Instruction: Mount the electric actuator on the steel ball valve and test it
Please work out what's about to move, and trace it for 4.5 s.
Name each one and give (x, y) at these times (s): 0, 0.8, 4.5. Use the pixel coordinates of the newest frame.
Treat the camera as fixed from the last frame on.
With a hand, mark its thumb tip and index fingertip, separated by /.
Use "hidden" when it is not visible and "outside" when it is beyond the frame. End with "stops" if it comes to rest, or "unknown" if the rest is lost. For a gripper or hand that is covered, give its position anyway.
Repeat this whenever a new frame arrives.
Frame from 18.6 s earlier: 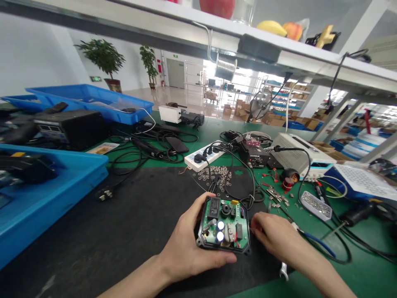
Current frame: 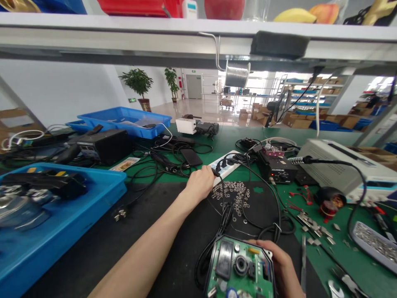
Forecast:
electric actuator with green circuit board and steel valve: (242, 272) (235, 255) outside
black power plug with cord: (215, 172) (214, 169) (189, 200)
right hand: (245, 251)/(232, 245) outside/(254, 240) unknown

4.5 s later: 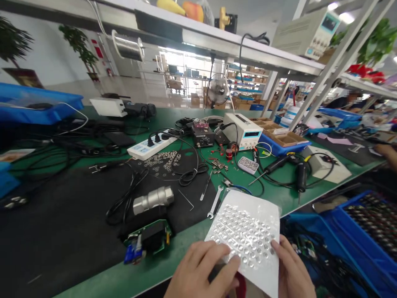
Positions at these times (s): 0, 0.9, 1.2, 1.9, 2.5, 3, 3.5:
white sheet of clear adhesive pads: (246, 238) (241, 230) (241, 230) (245, 232) (242, 234) stops
right hand: (272, 241)/(268, 235) (244, 272)/(244, 253) (245, 267)/(247, 251) (247, 268)/(246, 254) (247, 270)/(243, 255) (247, 270)/(247, 251) (246, 275)/(243, 260)

